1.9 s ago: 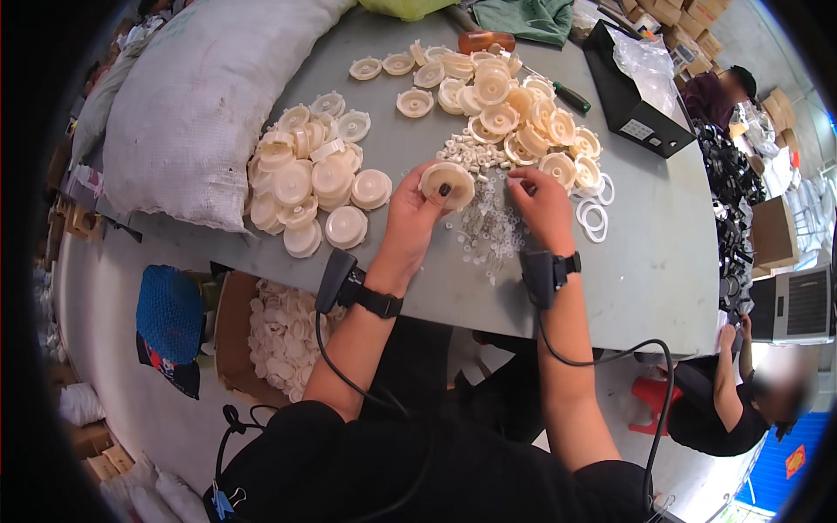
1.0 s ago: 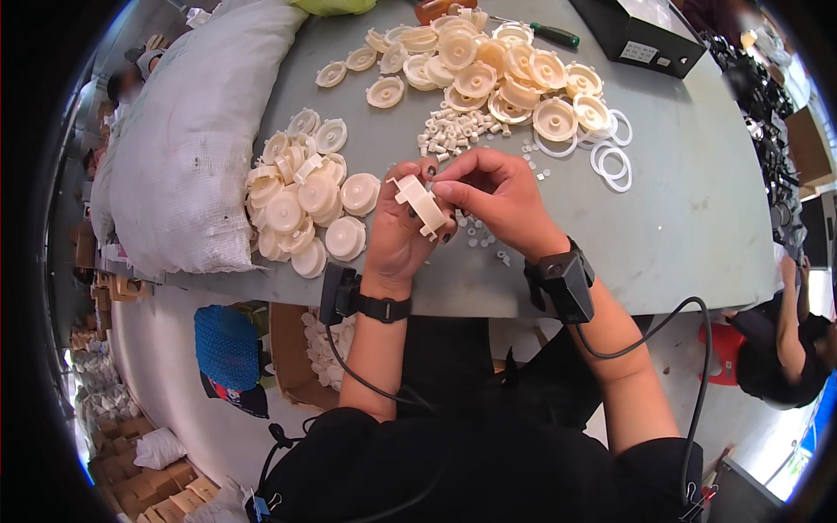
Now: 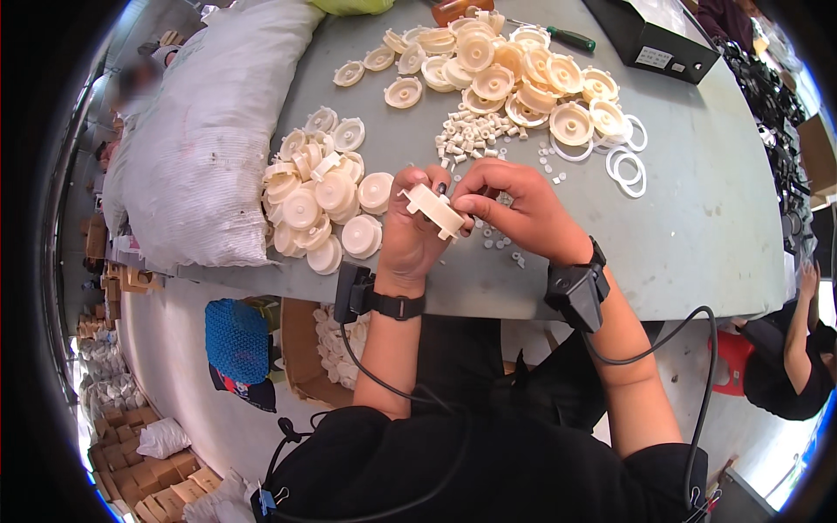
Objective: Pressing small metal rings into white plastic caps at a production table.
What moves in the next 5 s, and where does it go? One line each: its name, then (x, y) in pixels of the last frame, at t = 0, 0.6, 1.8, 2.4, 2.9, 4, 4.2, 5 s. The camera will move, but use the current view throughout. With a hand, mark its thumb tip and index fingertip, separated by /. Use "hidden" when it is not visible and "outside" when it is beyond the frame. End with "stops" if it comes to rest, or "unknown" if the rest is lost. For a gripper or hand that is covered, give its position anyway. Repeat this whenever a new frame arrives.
cream round plastic cap: (434, 211) (318, 175) hidden hidden hidden hidden hidden hidden
cream round plastic cap: (404, 92) (404, 92) (404, 92) (466, 204) (475, 258) stops
small white plastic peg: hidden hidden hidden hidden hidden (528, 139) (515, 150) (504, 144)
left hand: (414, 217)/(421, 176) (327, 180)/(306, 150) (409, 109)/(400, 100) (453, 207)/(450, 196) (459, 209)/(445, 187) (513, 147)/(515, 131) (501, 157)/(504, 144) (496, 149)/(494, 140)
right hand: (466, 206)/(466, 202) (501, 151)/(500, 162) (538, 121)/(535, 131) (492, 164)/(493, 150) (495, 160)/(493, 151) (530, 143)/(536, 137) (518, 152)/(523, 146) (522, 141)/(511, 138)

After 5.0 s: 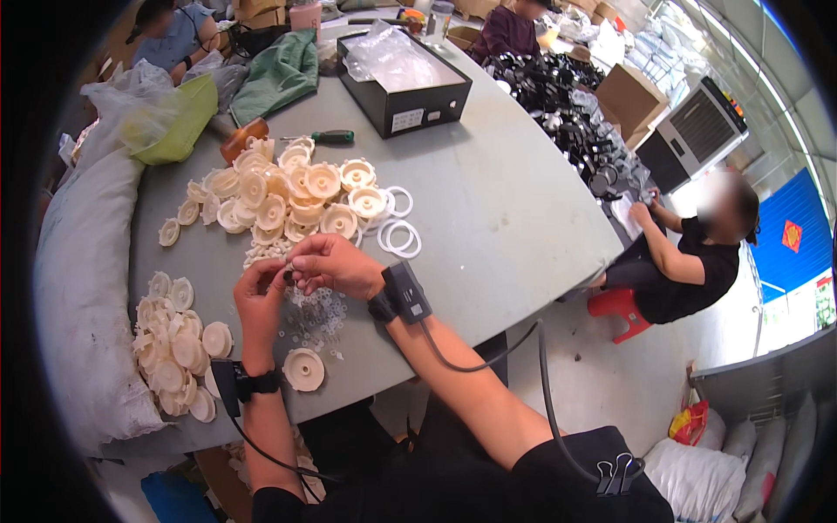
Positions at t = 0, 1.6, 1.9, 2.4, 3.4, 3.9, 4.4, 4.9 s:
cream round plastic cap: (303, 369) (307, 367) (308, 367) (264, 293) (268, 286) (275, 282) (255, 286) (265, 281)
left hand: (287, 272)/(284, 264) (310, 364)/(289, 333) (306, 376)/(284, 346) (280, 294)/(258, 271) (291, 283)/(273, 260) (295, 279)/(280, 258) (270, 293)/(256, 273) (286, 284)/(270, 267)
right hand: (300, 259)/(293, 259) (296, 252)/(287, 249) (299, 248)/(291, 246) (317, 244)/(305, 241) (294, 277)/(292, 273) (297, 274)/(296, 267) (282, 284)/(277, 279) (291, 274)/(290, 270)

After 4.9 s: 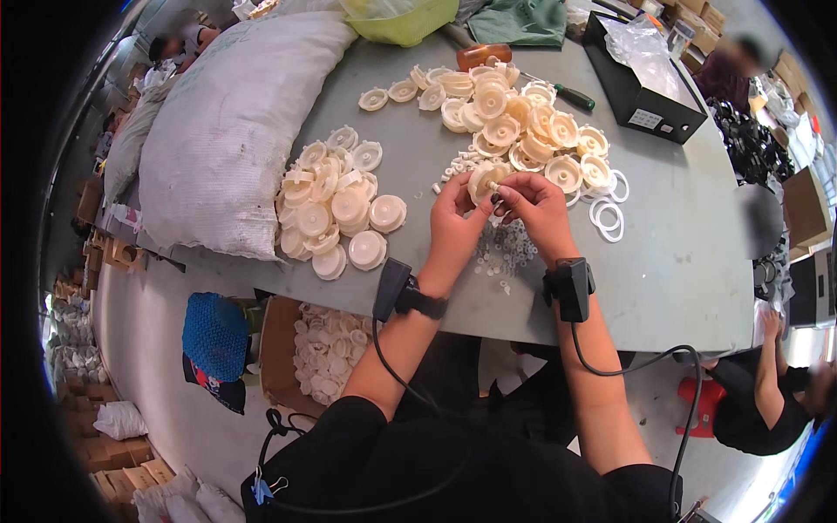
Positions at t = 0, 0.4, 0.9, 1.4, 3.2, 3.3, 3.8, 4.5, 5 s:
cream round plastic cap: (488, 182) (488, 185) (485, 183) (486, 184) (488, 186) (493, 187) (465, 175) (481, 175) (478, 206)
left hand: (494, 197)/(483, 174) (495, 198)/(487, 178) (496, 194)/(484, 171) (497, 195)/(490, 176) (494, 197)/(490, 180) (495, 196)/(491, 180) (468, 177)/(470, 172) (473, 181)/(482, 163) (454, 194)/(468, 170)
right hand: (503, 191)/(502, 187) (503, 193)/(503, 191) (504, 192)/(502, 190) (501, 194)/(499, 187) (499, 195)/(500, 190) (503, 194)/(507, 188) (533, 193)/(535, 183) (545, 226)/(547, 222) (536, 218)/(540, 213)

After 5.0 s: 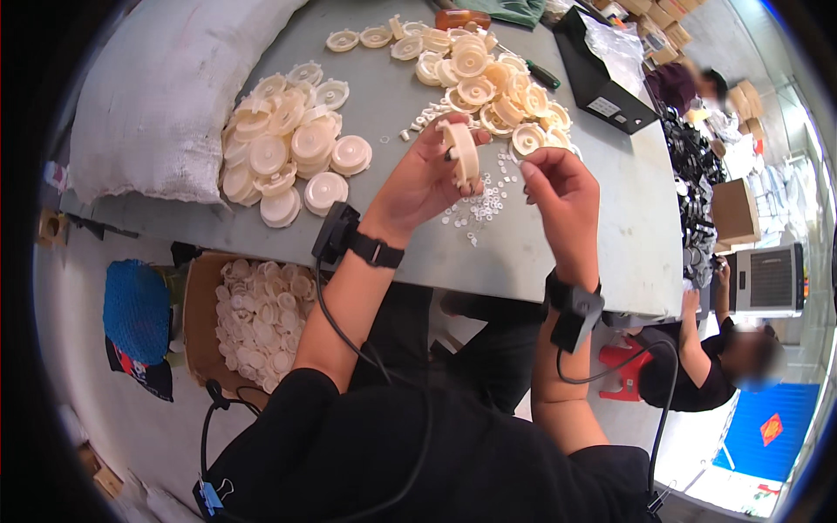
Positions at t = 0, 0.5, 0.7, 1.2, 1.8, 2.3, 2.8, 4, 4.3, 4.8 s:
cream round plastic cap: (462, 153) (483, 202) (487, 206) (485, 205) (289, 107) (334, 116) stops
left hand: (448, 135)/(466, 114) (474, 173)/(500, 161) (476, 184)/(504, 159) (468, 199)/(495, 159) (307, 130)/(288, 92) (459, 170)/(461, 148) (476, 169)/(474, 164) (458, 108)/(461, 102) (472, 114)/(476, 107) (477, 125)/(483, 119)
right hand: (523, 171)/(525, 167) (512, 201)/(519, 192) (518, 208)/(520, 200) (516, 223)/(520, 211) (516, 224)/(516, 223) (518, 222)/(519, 221) (516, 226)/(517, 222) (487, 144)/(492, 141) (492, 139)/(490, 140) (496, 141)/(494, 145)

